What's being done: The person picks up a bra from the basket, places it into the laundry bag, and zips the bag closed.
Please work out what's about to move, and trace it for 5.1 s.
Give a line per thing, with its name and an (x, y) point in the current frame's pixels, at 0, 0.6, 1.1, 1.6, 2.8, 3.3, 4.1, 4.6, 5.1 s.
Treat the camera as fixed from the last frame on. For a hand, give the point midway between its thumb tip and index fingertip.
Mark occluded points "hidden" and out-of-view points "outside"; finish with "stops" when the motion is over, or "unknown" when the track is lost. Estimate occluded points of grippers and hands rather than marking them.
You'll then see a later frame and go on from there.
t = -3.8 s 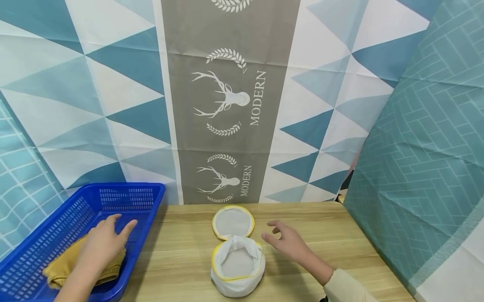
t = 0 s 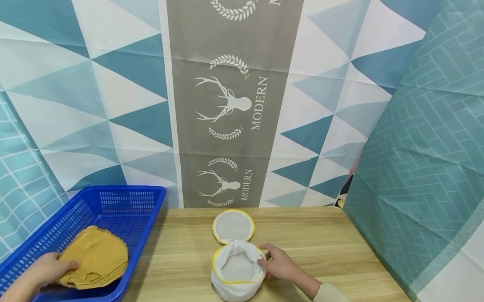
mustard yellow bra: hidden hidden hidden (95, 243) (110, 236) (119, 234) (138, 228) (146, 227) (159, 226)

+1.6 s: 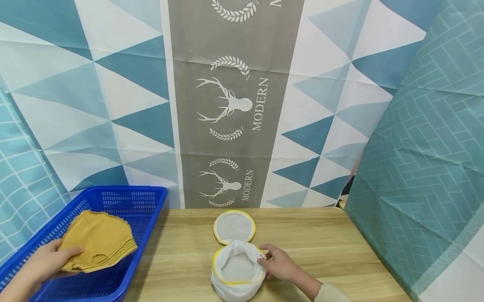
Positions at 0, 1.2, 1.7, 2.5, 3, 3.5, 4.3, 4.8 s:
mustard yellow bra: (98, 242) (113, 233) (121, 230) (137, 226) (147, 226) (159, 226) (179, 228) (189, 230)
left hand: (71, 250) (87, 235) (93, 231) (112, 227) (123, 224) (136, 224) (158, 226) (167, 227)

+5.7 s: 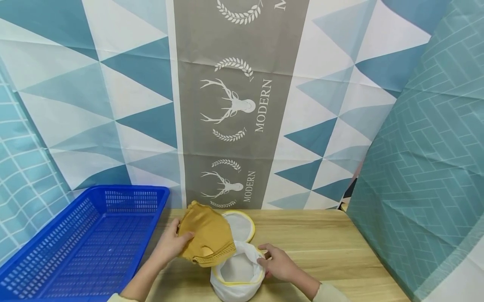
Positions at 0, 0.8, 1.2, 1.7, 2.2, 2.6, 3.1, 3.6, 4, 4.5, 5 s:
mustard yellow bra: (206, 235) (217, 238) (224, 240) (230, 243) (238, 244) (237, 247) (236, 249) stops
white mesh laundry bag with yellow trim: (239, 272) (239, 276) (239, 278) (238, 280) stops
left hand: (184, 231) (195, 232) (203, 233) (209, 235) (217, 238) (216, 240) (215, 242) (217, 244) stops

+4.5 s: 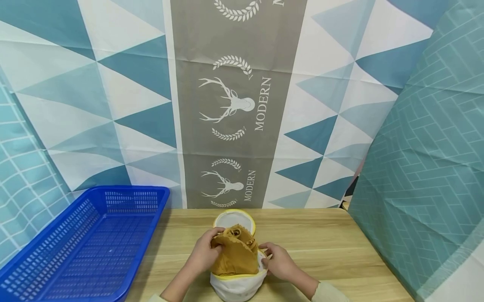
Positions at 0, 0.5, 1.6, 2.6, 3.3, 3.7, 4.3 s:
left hand: (219, 242) (220, 243) (223, 246) (202, 248) (210, 250) (213, 251) (215, 255)

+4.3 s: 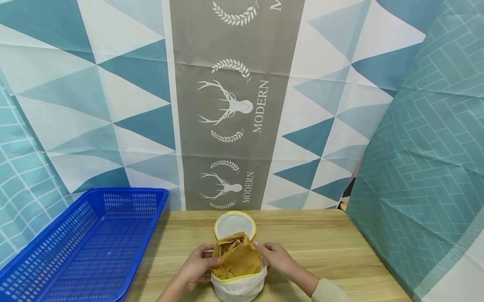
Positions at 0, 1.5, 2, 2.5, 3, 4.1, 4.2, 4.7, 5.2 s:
left hand: (214, 256) (224, 259) (223, 264) (225, 262) (226, 263) (214, 259) (214, 260) (213, 263) (214, 258)
right hand: (251, 250) (247, 263) (245, 262) (246, 263) (246, 266) (246, 269) (247, 269) (248, 260) (246, 255)

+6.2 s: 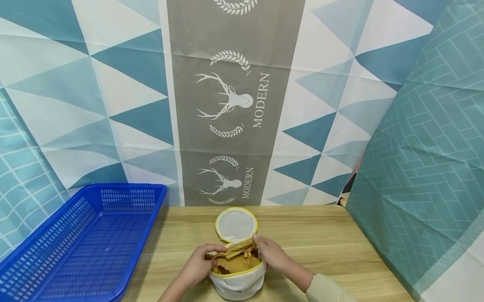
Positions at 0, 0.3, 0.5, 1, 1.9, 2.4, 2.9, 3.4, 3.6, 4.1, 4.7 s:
mustard yellow bra: (236, 259) (235, 261) (235, 262) (236, 263) (239, 264) (238, 266) (235, 267) stops
left hand: (217, 261) (216, 261) (216, 257) (225, 252) (225, 261) (226, 258) (208, 254) (212, 260) (211, 260) (210, 266) (208, 252)
right hand: (248, 242) (244, 249) (244, 252) (244, 255) (251, 247) (238, 256) (239, 259) (236, 260) (236, 260) (237, 261) (238, 264)

